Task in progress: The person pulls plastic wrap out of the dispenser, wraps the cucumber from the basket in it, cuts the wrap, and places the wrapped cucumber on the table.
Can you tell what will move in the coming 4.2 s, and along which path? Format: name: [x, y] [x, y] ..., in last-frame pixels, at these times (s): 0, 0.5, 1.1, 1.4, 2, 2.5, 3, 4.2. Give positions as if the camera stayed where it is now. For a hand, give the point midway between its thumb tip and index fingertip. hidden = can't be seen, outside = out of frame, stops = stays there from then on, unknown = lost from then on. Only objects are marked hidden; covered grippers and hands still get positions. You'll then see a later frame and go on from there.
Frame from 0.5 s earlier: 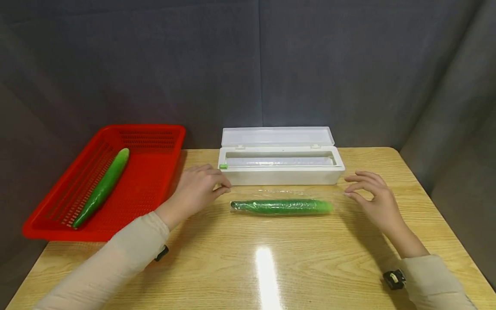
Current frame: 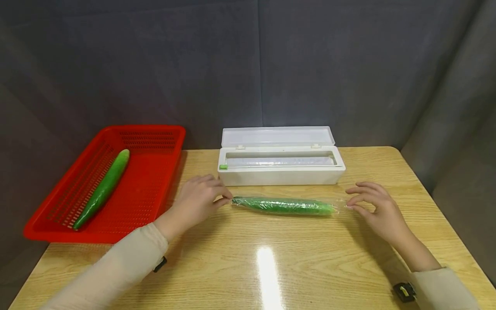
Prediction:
left hand: [232, 198] [231, 206] [233, 209] [234, 206] [232, 197] [246, 196] stops
right hand: [345, 204] [340, 216] [336, 217] [336, 216] [343, 208] [322, 204] [313, 203] [313, 197]

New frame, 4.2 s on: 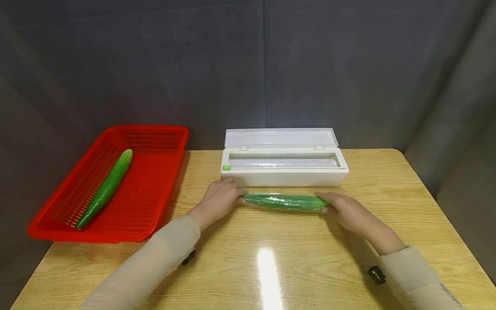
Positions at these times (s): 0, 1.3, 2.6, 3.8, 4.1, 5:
green cucumber: [285, 202] [291, 211] [325, 209] [390, 225] [404, 230] [407, 230]
clear plastic wrap sheet: [285, 202] [291, 211] [325, 209] [390, 225] [404, 230] [407, 230]
left hand: [248, 196] [249, 201] [279, 199] [332, 199] [346, 199] [345, 196]
right hand: [316, 199] [324, 208] [355, 209] [416, 233] [423, 242] [433, 241]

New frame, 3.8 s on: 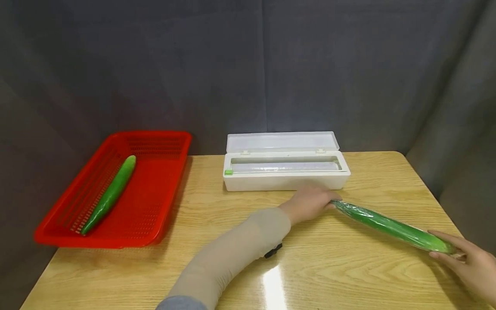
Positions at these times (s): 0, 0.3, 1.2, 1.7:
green cucumber: [394, 227] [408, 233] [411, 233] [399, 227]
clear plastic wrap sheet: [394, 227] [408, 233] [411, 233] [399, 227]
left hand: [334, 202] [349, 202] [348, 199] [338, 196]
right hand: [420, 235] [427, 244] [438, 243] [426, 229]

